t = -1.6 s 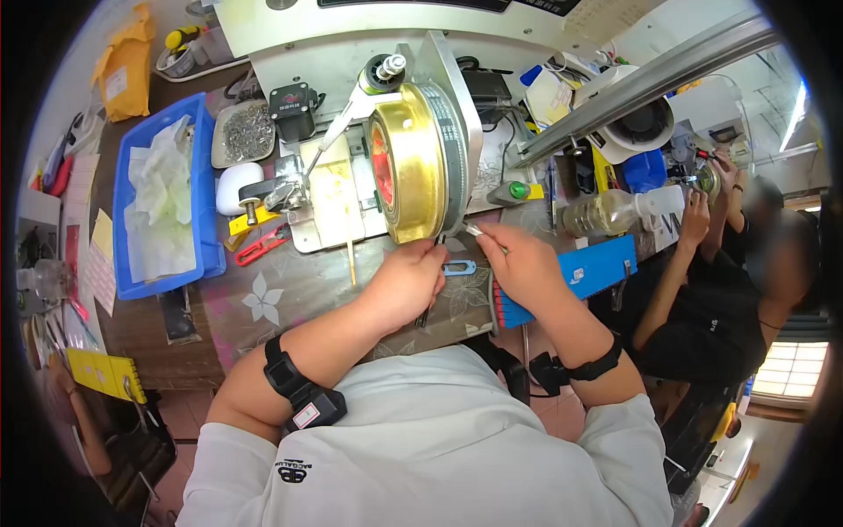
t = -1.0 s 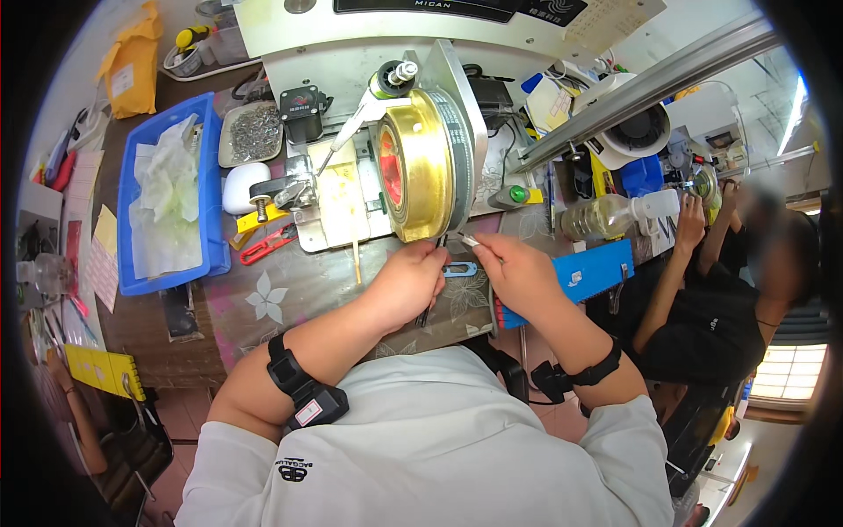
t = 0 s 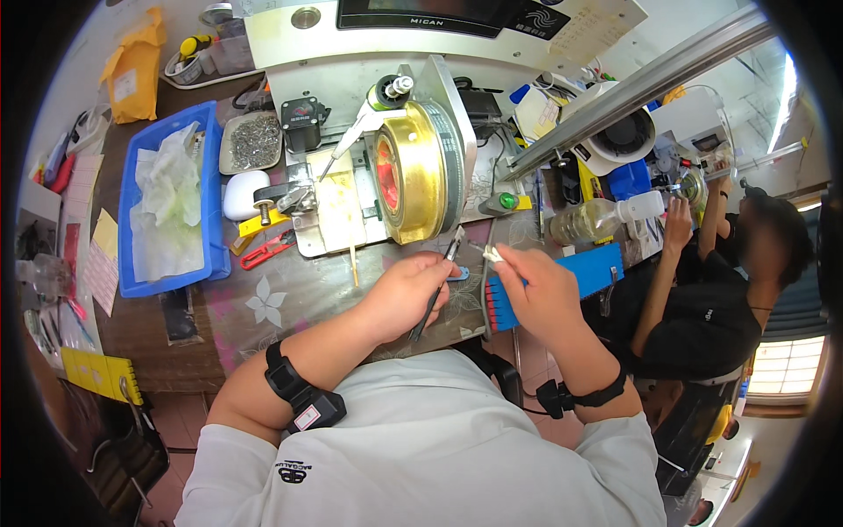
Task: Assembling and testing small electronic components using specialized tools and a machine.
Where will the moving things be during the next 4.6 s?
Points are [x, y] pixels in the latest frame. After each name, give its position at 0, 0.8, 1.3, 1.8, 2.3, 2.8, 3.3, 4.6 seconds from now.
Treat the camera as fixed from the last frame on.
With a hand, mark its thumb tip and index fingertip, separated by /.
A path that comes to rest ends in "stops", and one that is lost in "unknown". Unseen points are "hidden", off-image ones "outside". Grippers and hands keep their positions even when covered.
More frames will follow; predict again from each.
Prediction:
black craft knife: [437, 285] [454, 300] [457, 295] [456, 291] [459, 286] [461, 284] [458, 282] [461, 276]
silver utility knife: [502, 262] [539, 264] [541, 269] [538, 276] [524, 289] [533, 272] [523, 282] [533, 268]
left hand: [445, 263]/[455, 277] [458, 291]/[477, 302] [460, 294]/[479, 298] [459, 294]/[477, 300] [460, 301]/[474, 287] [463, 297]/[477, 288] [461, 294]/[476, 284] [462, 296]/[473, 280]
right hand: [501, 267]/[502, 248] [541, 271]/[545, 251] [538, 277]/[545, 258] [540, 285]/[545, 265] [525, 298]/[529, 278] [532, 279]/[537, 261] [523, 288]/[523, 271] [533, 278]/[531, 258]

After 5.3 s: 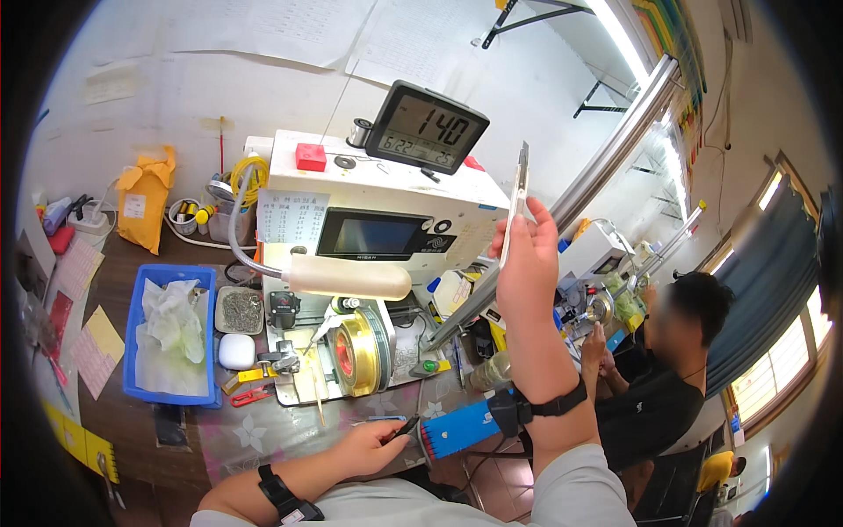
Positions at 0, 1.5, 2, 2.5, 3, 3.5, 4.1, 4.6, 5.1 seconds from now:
black craft knife: [399, 431] [395, 424] [463, 386] [451, 390] hidden hidden hidden [450, 394] [450, 394]
silver utility knife: [515, 204] [474, 187] stops
left hand: [408, 441]/[413, 429] [397, 434]/[414, 427] [401, 435]/[408, 418] [409, 440]/[412, 435] [412, 442]/[414, 438] [409, 440]/[413, 437] [400, 422]/[401, 423] [402, 429]/[401, 429] [399, 424]/[397, 420]
right hand: [518, 219]/[514, 204] [392, 443]/[386, 429] [454, 401]/[459, 384] [443, 394]/[455, 379] [402, 393]/[404, 387] [405, 386]/[405, 382] [407, 426]/[408, 421] [411, 432]/[413, 427] [409, 422]/[409, 420]

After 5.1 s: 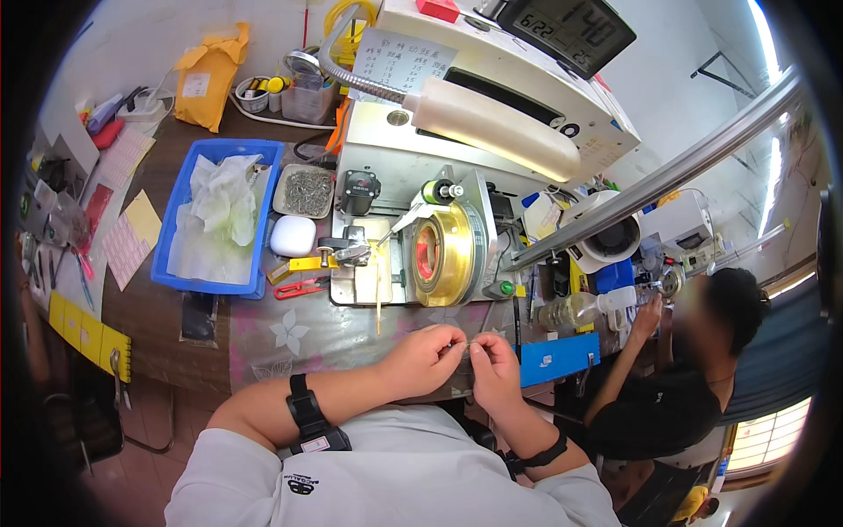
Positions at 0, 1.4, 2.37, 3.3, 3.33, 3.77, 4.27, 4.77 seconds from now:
left hand: [463, 348]/[461, 342] [380, 252]/[374, 251] [385, 255]/[379, 249] [375, 285]/[379, 278] [375, 285]/[379, 278] [360, 335]/[373, 328] [291, 226]/[292, 219] [316, 276]/[305, 272]
right hand: [472, 347]/[472, 345] [461, 362]/[462, 362] [455, 362]/[454, 360] [452, 369]/[450, 369] [451, 368]/[450, 368] [434, 364]/[434, 364] [383, 266]/[381, 265] [384, 248]/[380, 253]

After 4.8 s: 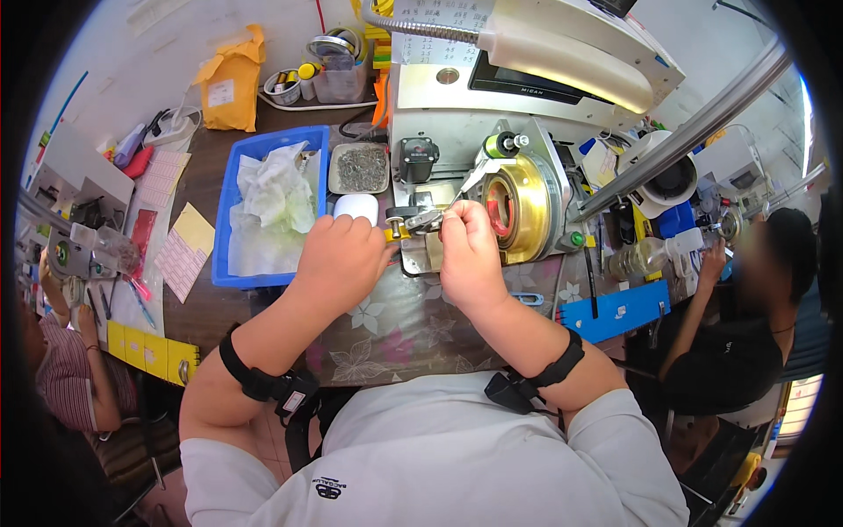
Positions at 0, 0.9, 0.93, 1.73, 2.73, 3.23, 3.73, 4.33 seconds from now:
left hand: [382, 252]/[370, 250] [381, 255]/[373, 257] [383, 258]/[371, 263] [541, 353]/[557, 339] [538, 373]/[551, 369] [535, 345]/[549, 343] [533, 334]/[541, 332] [545, 355]/[551, 349]
right hand: [448, 213]/[444, 218] [476, 338]/[475, 322] [484, 353]/[484, 337] [579, 351]/[583, 349] [550, 377]/[559, 376] [582, 376]/[578, 372] [653, 367]/[657, 337] [555, 358]/[559, 348]

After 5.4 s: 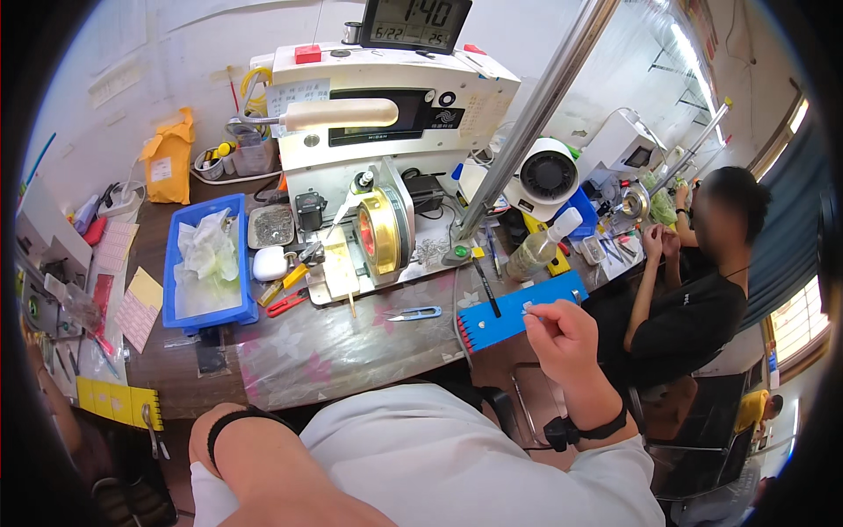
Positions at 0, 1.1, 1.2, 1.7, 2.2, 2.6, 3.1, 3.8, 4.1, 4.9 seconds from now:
right hand: [527, 320]/[529, 315] [626, 183]/[630, 178] [635, 103]/[637, 104] outside outside outside outside [567, 156]/[554, 156] [500, 220]/[496, 228] [479, 222]/[472, 234]

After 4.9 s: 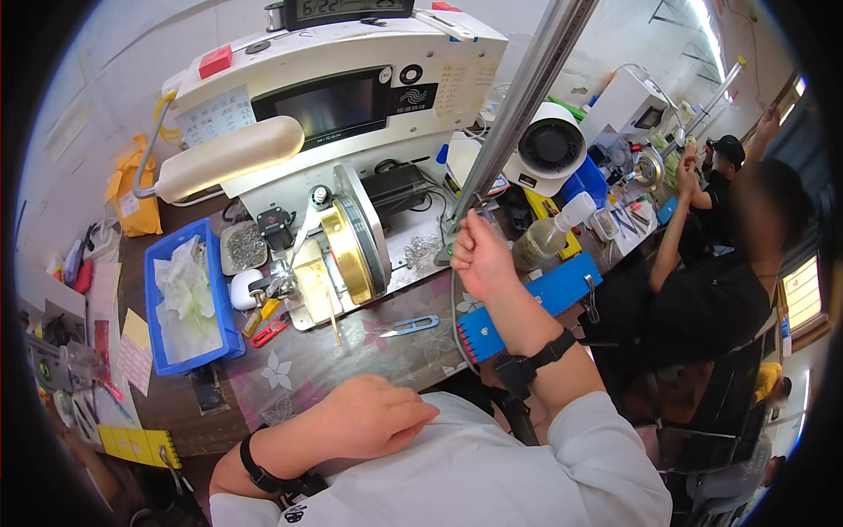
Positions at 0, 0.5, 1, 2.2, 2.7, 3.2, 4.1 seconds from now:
left hand: [417, 426]/[432, 415] [418, 339]/[419, 339] [217, 288]/[220, 288] [344, 374]/[350, 362] [358, 331]/[369, 322] [254, 284]/[252, 281] [272, 278]/[287, 265]
right hand: [471, 213]/[463, 227] [402, 415]/[416, 399] [437, 230]/[430, 231] [394, 343]/[391, 334] [372, 394]/[364, 385] [373, 395]/[370, 386] [365, 399]/[366, 397]

